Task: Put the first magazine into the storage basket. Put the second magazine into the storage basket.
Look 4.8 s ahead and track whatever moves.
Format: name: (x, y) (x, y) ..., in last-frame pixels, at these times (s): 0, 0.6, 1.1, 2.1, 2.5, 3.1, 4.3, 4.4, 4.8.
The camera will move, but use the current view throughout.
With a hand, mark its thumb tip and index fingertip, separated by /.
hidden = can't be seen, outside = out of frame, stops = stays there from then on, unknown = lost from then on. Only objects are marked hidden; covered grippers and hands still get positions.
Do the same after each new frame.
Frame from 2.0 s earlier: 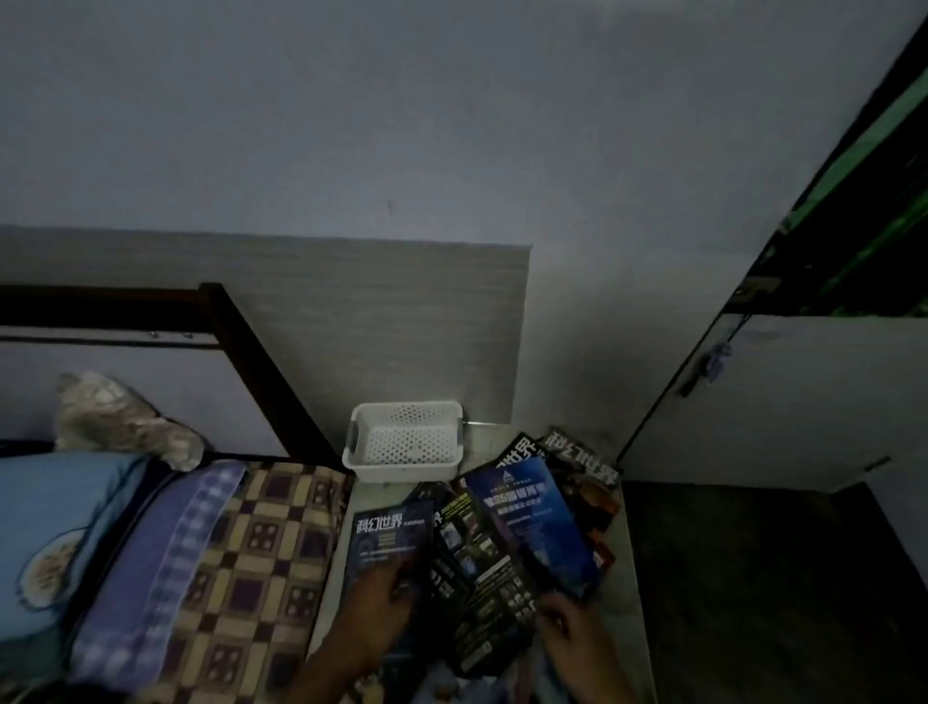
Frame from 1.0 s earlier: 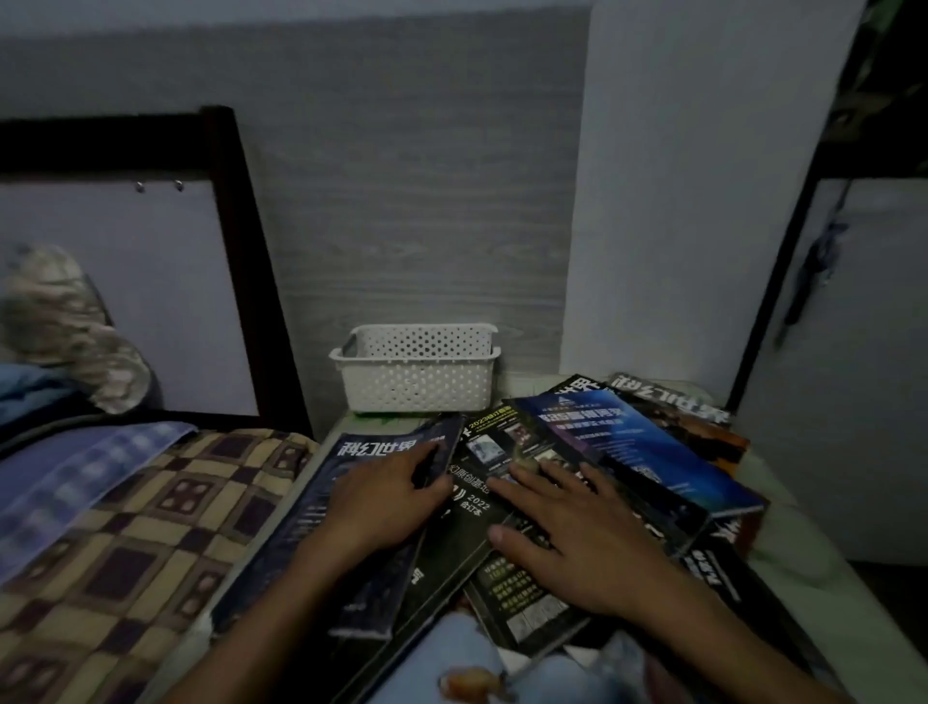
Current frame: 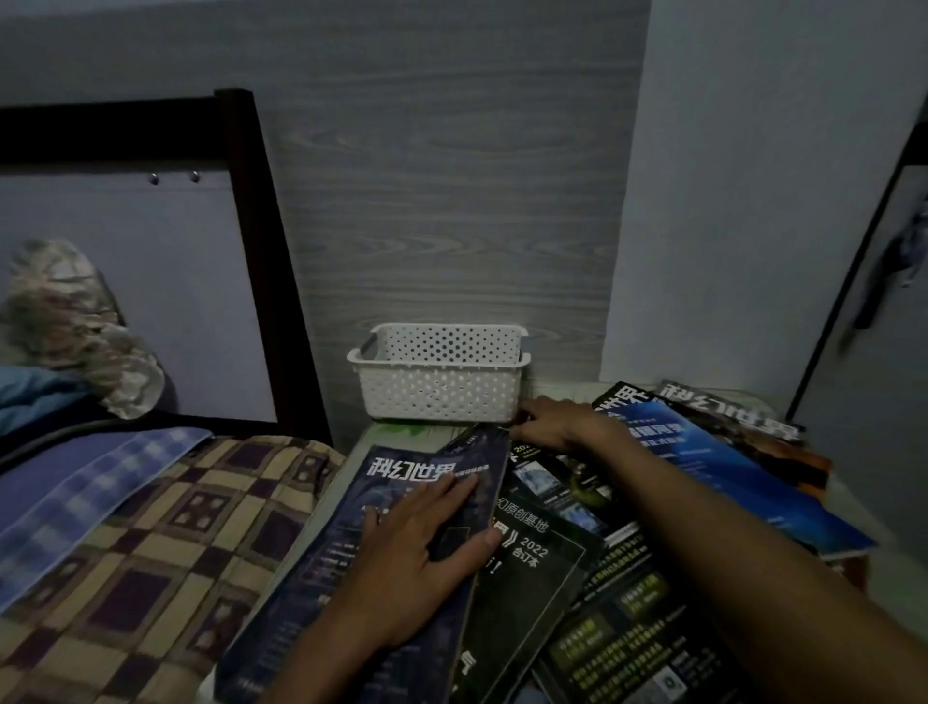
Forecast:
white perforated storage basket: (441, 375) (441, 375) (444, 376) (455, 392) stops
magazine with planet and orange desert cover: (374, 581) (393, 627) (341, 563) (453, 238) (467, 306) (396, 241) (396, 241) (396, 241) hidden
magazine with red cover and dark green back: (515, 595) (515, 595) (515, 595) hidden hidden (432, 662) (512, 401) (516, 374) (472, 323)
left hand: (494, 536)/(484, 469) (524, 598)/(499, 490) (460, 646)/(485, 504) (405, 202)/(399, 198) (439, 354)/(427, 328) (460, 509)/(449, 502) (362, 412)/(409, 432) (385, 402)/(421, 418) (374, 351)/(383, 335)
right hand: (490, 434)/(506, 416) (510, 445)/(525, 441) (501, 395)/(499, 385) (498, 299)/(497, 301) (517, 337)/(511, 323) (524, 373)/(513, 358) (571, 375)/(553, 346) (574, 364)/(565, 347) (551, 339)/(534, 312)

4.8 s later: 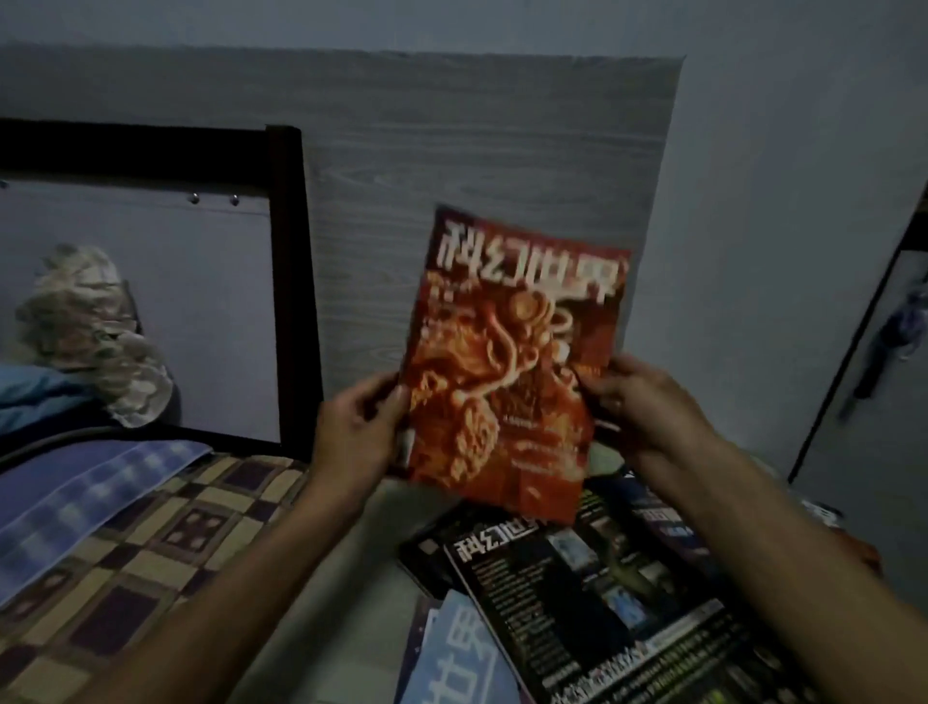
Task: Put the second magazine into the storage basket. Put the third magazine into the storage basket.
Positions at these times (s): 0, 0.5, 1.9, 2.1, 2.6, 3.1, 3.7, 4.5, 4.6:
magazine with red cover and dark green back: (508, 366) (497, 338) (511, 362) (511, 362) (511, 362) (511, 362) (511, 362) hidden hidden
magazine with industrial tower cover and black back: (609, 610) (609, 610) outside outside (494, 598) (570, 487) (492, 261) (491, 351) (499, 353)
left hand: (403, 384)/(414, 369) (426, 363)/(430, 357) (485, 610)/(512, 583) (517, 676)/(579, 673) (450, 506)/(470, 483) (459, 482)/(474, 464) (410, 251)/(412, 236) (431, 363)/(420, 345) (444, 366)/(441, 349)
right hand: (576, 386)/(562, 359) (545, 352)/(540, 337) (665, 631)/(716, 629) (659, 641)/(656, 641) (577, 555)/(602, 468) (647, 522)/(635, 497) (553, 281)/(549, 280) (553, 374)/(551, 357) (559, 341)/(540, 329)

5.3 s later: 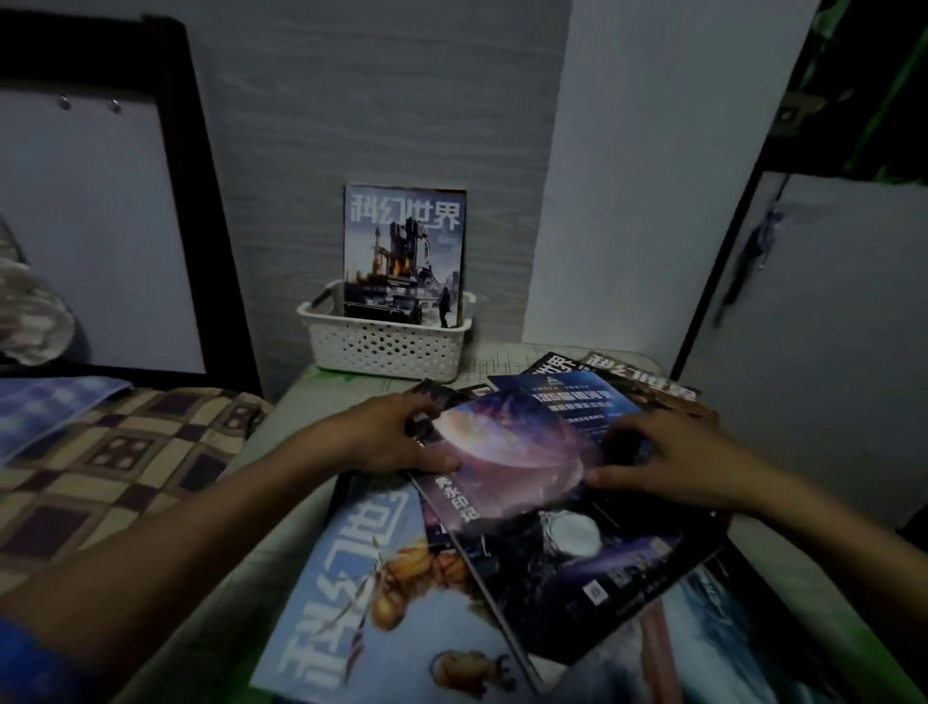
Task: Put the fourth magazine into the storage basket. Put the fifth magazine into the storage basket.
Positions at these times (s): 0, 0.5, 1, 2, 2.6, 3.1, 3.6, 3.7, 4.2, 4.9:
magazine with teal mountain cover and purple planet back: (558, 508) (563, 374) (493, 360) (398, 190) (400, 262) (360, 232) stops
magazine with dark gold-streaked cover and blue back: (587, 406) (587, 406) (587, 406) (587, 406) (587, 406) (596, 438) (599, 332) (566, 267) (485, 337) (391, 203)
left hand: (461, 463)/(444, 413) (520, 386)/(530, 362) (442, 374)/(447, 358) (327, 206)/(327, 198) (354, 289)/(326, 259) (414, 335)/(413, 306) (465, 367)/(469, 310) (497, 341)/(467, 289) (394, 344)/(417, 313) (317, 211)/(328, 207)
right hand: (580, 478)/(595, 464) (567, 330)/(595, 336) (543, 325)/(595, 298) (469, 207)/(461, 202) (459, 288)/(463, 279) (532, 458)/(570, 440) (627, 340)/(615, 338) (645, 303)/(625, 286) (573, 371)/(568, 361) (456, 237)/(460, 231)

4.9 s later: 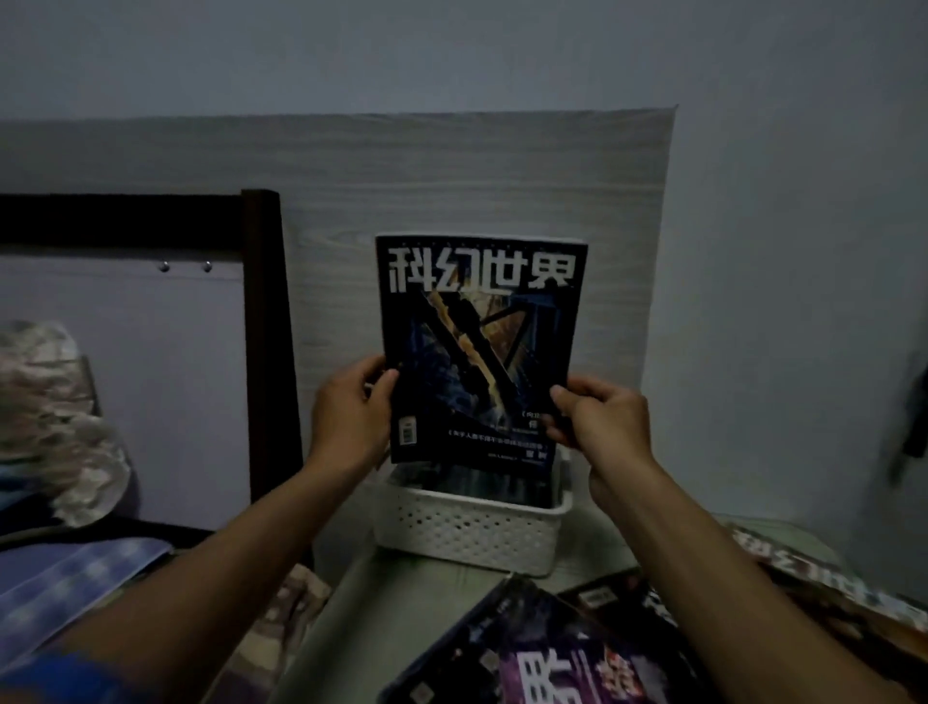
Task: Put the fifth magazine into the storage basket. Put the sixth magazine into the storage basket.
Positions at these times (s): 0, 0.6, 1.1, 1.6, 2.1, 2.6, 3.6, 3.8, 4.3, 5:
magazine with dark gold-streaked cover and blue back: (476, 356) (485, 419) (490, 423) (495, 437) (495, 437) (495, 437) hidden hidden hidden hidden
purple magazine with eye-shaped device cover: (580, 675) (580, 675) (580, 675) outside (694, 545) (658, 525) (476, 406) (483, 422) (489, 433) (489, 433)
left hand: (391, 369)/(403, 362) (410, 442)/(409, 441) (417, 455)/(418, 434) (573, 692)/(559, 640) (630, 496)/(560, 404) (553, 601)/(579, 570) (409, 440)/(407, 437) (409, 456)/(405, 455) (403, 472)/(404, 460) outside/(506, 693)
right hand: (554, 392)/(557, 381) (527, 455)/(543, 424) (529, 429)/(529, 444) outside/(668, 628) (817, 507)/(824, 513) (805, 540)/(792, 537) (541, 426)/(542, 419) (549, 445)/(550, 433) (544, 491)/(534, 482) outside

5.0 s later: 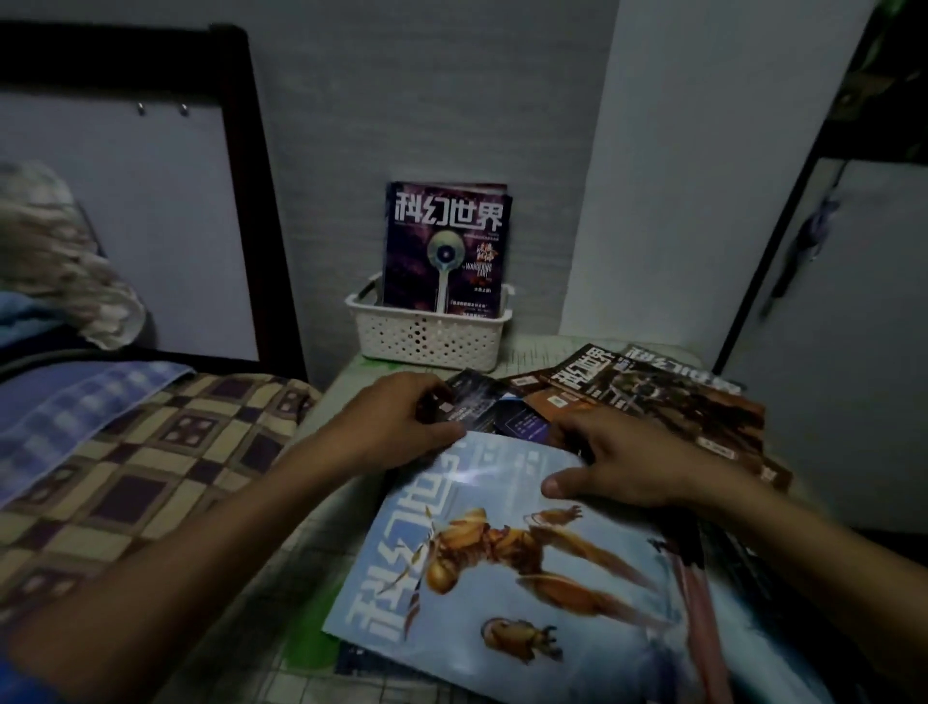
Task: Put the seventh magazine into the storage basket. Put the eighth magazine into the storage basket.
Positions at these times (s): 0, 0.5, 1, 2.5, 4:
light blue magazine with orange robot cover: (529, 566) (535, 273) (501, 255) (431, 245) (431, 245)
black magazine with blue light beam cover: (768, 639) (768, 639) (768, 639) (768, 639) (550, 327)
left hand: (467, 423)/(452, 396) (462, 245)/(416, 193) (407, 286)/(408, 277) (380, 392)/(377, 394) (453, 335)/(460, 316)
right hand: (538, 482)/(548, 458) (629, 281)/(645, 286) (561, 281)/(564, 258) (512, 458)/(505, 436) (614, 286)/(615, 256)

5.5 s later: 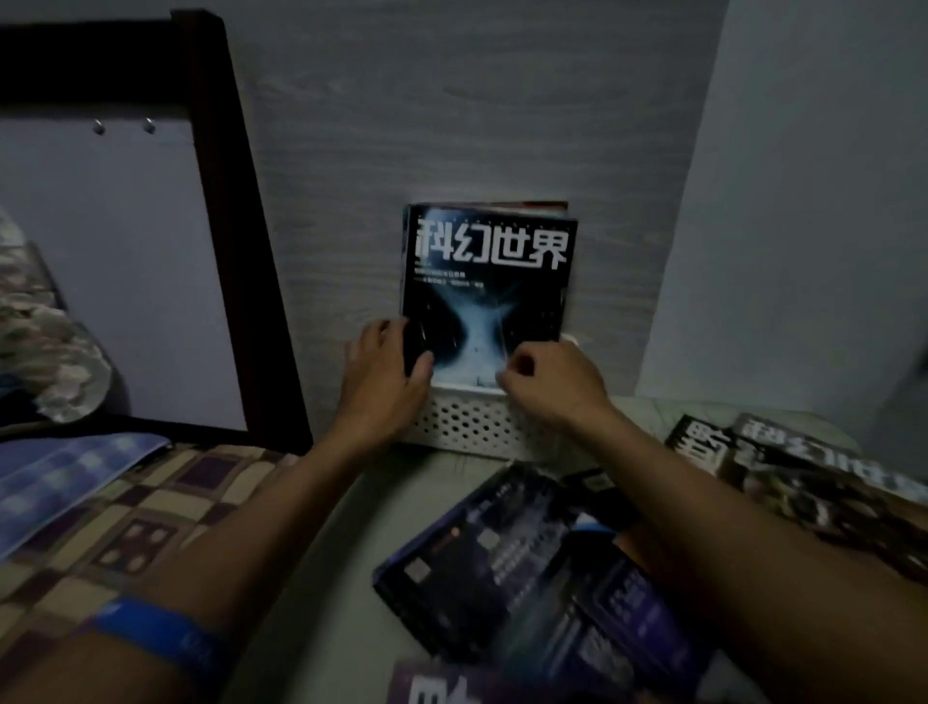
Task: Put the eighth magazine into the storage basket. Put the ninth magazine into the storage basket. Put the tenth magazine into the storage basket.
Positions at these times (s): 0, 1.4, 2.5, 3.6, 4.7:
black magazine with blue light beam cover: (486, 302) (525, 336) hidden hidden hidden
magazine with orange and dark red cover: hidden outside (582, 245) (489, 299) (489, 299)
gray magazine with cloudy sphere cover: hidden hidden outside outside (790, 572)
left hand: (429, 355)/(405, 324) (579, 564)/(579, 541) (419, 323)/(403, 288) (451, 419)/(418, 355) (565, 502)/(567, 392)
right hand: (501, 368)/(510, 376) outside (718, 336)/(741, 326) (540, 397)/(533, 387) outside

